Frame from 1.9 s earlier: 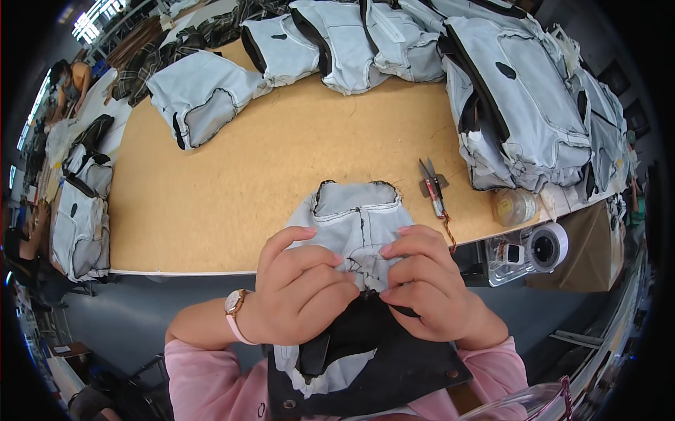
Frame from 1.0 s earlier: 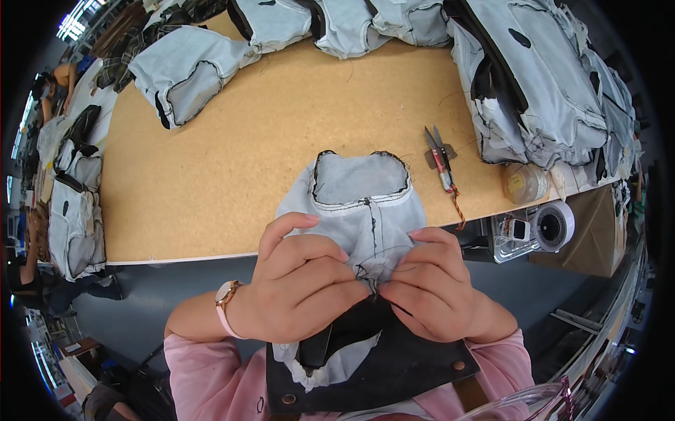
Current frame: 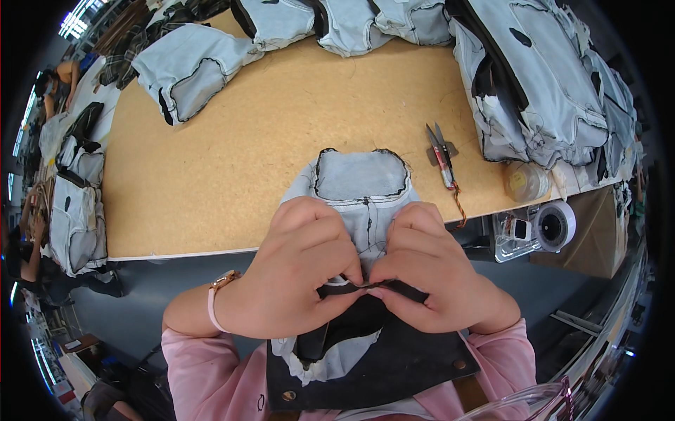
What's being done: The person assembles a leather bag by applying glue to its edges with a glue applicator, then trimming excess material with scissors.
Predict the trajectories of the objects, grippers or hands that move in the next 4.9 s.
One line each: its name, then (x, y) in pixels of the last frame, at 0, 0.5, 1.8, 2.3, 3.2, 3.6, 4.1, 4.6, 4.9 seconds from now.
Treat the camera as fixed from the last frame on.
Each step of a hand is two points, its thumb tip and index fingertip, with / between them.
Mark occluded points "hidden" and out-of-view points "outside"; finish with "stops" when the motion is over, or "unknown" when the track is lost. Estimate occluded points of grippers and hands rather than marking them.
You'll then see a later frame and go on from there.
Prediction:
inside-out gray and black leather bag: (364, 253) (353, 268) (354, 266) (346, 262) (343, 261) (345, 259) (351, 258) (367, 261) (356, 249)
left hand: (351, 291)/(350, 279) (347, 259)/(353, 246) (375, 288)/(362, 270) (365, 288)/(359, 266) (366, 275)/(354, 259) (305, 261)/(313, 240) (304, 278)/(331, 261) (376, 229)/(332, 215) (369, 236)/(349, 213)
right hand: (380, 292)/(381, 281) (408, 268)/(404, 203) (388, 274)/(390, 260) (397, 278)/(389, 257) (386, 272)/(376, 263) (397, 269)/(388, 263) (388, 278)/(375, 275) (427, 249)/(427, 209) (437, 233)/(416, 206)

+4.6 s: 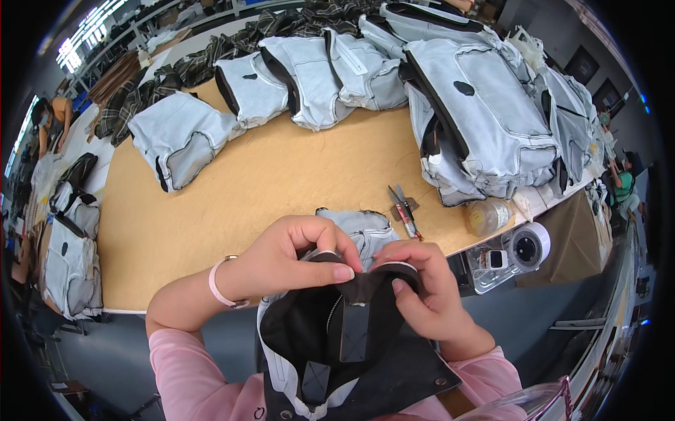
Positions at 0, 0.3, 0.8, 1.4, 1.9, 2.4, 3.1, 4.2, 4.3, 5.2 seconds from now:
inside-out gray and black leather bag: (343, 300) (332, 292) (337, 283) (323, 266) (338, 254) (332, 255) (347, 268) (342, 250) stops
red-handled thread snips: (404, 212) (404, 212) (404, 212) (404, 212) (404, 212) (404, 212) (400, 198) (356, 323) (354, 322) (342, 320)
left hand: (346, 274)/(311, 267) (341, 280)/(324, 264) (348, 305)/(353, 274) (338, 285)/(319, 260) (314, 272)/(303, 280) (304, 284)/(298, 297) (306, 273)/(296, 288) (308, 272)/(299, 291) (308, 272)/(299, 291) (310, 278)/(297, 296)
right hand: (393, 287)/(387, 255) (400, 273)/(376, 253) (409, 259)/(389, 258) (361, 242)/(363, 226) (362, 272)/(364, 270) (361, 286)/(368, 301) (392, 213)/(401, 205) (356, 313)/(340, 332) (352, 313)/(337, 333) (346, 314)/(328, 329)

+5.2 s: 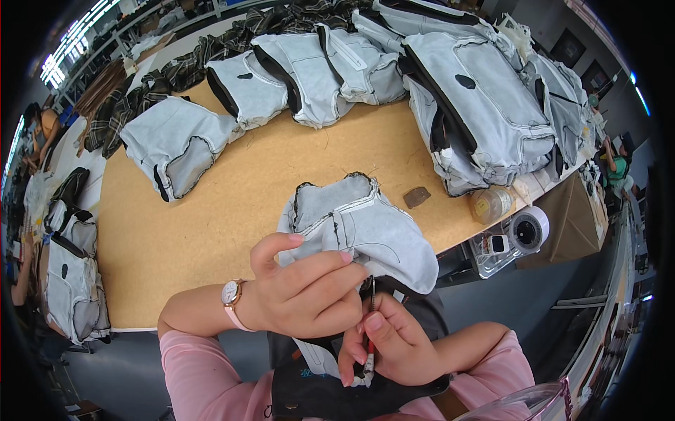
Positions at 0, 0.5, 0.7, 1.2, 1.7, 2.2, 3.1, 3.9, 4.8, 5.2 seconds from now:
inside-out gray and black leather bag: (364, 253) (364, 253) (364, 253) (364, 252) (364, 252) (366, 254) (364, 256) (357, 271) (339, 288) (332, 291)
red-handled thread snips: (371, 321) (370, 319) (369, 320) (368, 319) (368, 319) (370, 318) (370, 317) (430, 208) hidden hidden
left hand: (338, 283)/(327, 303) (342, 286)/(329, 304) (342, 286)/(329, 305) (341, 285)/(328, 304) (341, 285)/(331, 305) (339, 284)/(330, 305) (342, 286)/(332, 306) (343, 252)/(337, 244) (342, 275)/(328, 264) (344, 281)/(325, 264)
right hand: (378, 315)/(359, 332) (375, 316)/(359, 331) (375, 315)/(358, 330) (374, 316)/(357, 331) (374, 318)/(360, 332) (373, 319)/(360, 330) (373, 318)/(361, 329) (431, 207)/(441, 189) (387, 261)/(361, 233) (388, 262)/(354, 251)

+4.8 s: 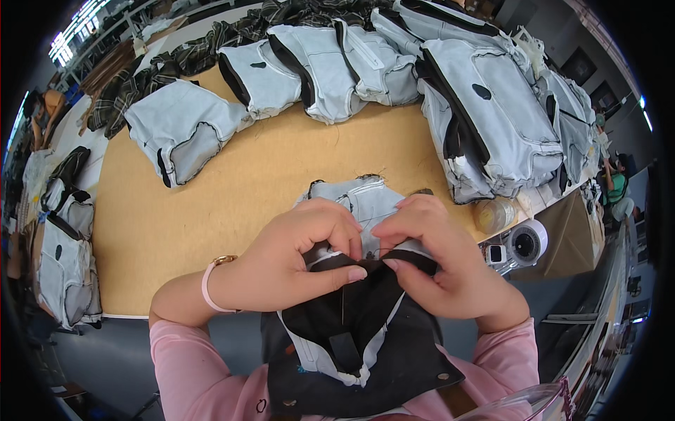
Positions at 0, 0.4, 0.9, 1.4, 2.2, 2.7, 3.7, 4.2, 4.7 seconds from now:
inside-out gray and black leather bag: (348, 289) (341, 292) (341, 276) (344, 295) (349, 279) (363, 280) (358, 286) (347, 297) (337, 297)
left hand: (351, 276)/(339, 265) (353, 283)/(335, 265) (356, 289)/(335, 276) (360, 279)/(342, 263) (357, 286)/(365, 271) (351, 277)/(354, 270) (348, 276)/(358, 269) (347, 274)/(349, 264) (350, 279)/(346, 264)
right hand: (397, 265)/(377, 236) (398, 267)/(369, 254) (400, 278)/(385, 273) (394, 282)/(384, 270) (416, 274)/(398, 263) (384, 287)/(387, 275) (380, 282)/(379, 267) (409, 291)/(381, 270) (396, 284)/(382, 273)

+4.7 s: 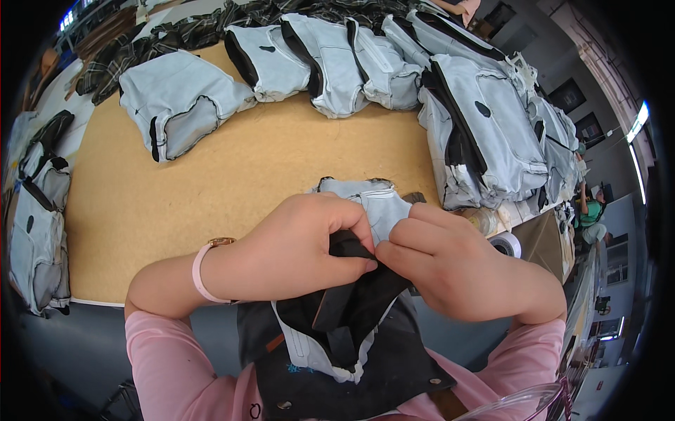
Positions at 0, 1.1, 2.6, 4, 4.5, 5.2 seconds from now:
inside-out gray and black leather bag: (348, 289) (353, 289) (359, 295) (345, 343) (323, 208) (333, 190)
left hand: (362, 272)/(359, 256) (357, 251)/(359, 250) (352, 285)/(363, 259) (338, 278)/(362, 159) (146, 73)/(170, 55) (290, 260)/(256, 260)
right hand: (407, 278)/(396, 267) (401, 265)/(392, 267) (395, 280)/(388, 263) (395, 222)/(413, 246) (518, 183)/(545, 147) (477, 242)/(484, 209)

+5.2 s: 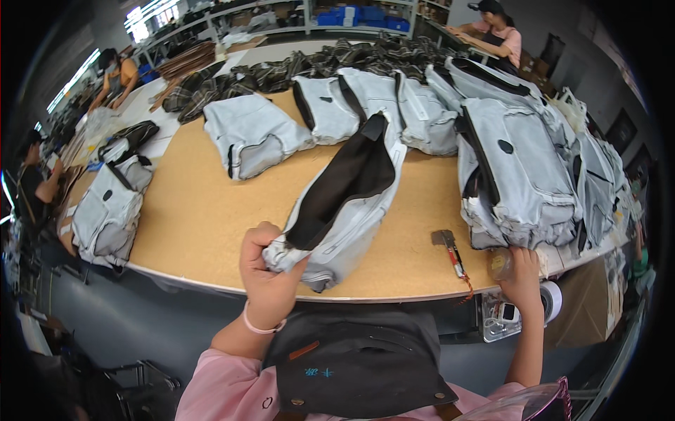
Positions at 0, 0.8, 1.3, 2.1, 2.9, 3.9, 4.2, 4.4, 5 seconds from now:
inside-out gray and black leather bag: (343, 205) (361, 206) (363, 204) (361, 204) (362, 212) (366, 213) (358, 215) stops
plastic glue bottle with nozzle: (503, 265) (507, 284) (482, 310) (485, 309) (479, 311) (515, 340) (503, 363) (480, 383) (490, 381)
left hand: (307, 253)/(281, 243) (378, 285)/(342, 253) (375, 283)/(339, 251) (359, 293)/(329, 264) (349, 305)/(321, 275) (368, 302)/(357, 282) (377, 302)/(373, 286) (381, 300)/(380, 287) (384, 300)/(369, 284)
right hand: (505, 281)/(512, 246) (534, 309)/(531, 254) (502, 341)/(516, 268) (515, 336)/(515, 265) (513, 336)/(498, 267) (503, 375)/(561, 288) (518, 390)/(558, 329) (501, 403)/(522, 372) (533, 403)/(541, 368)

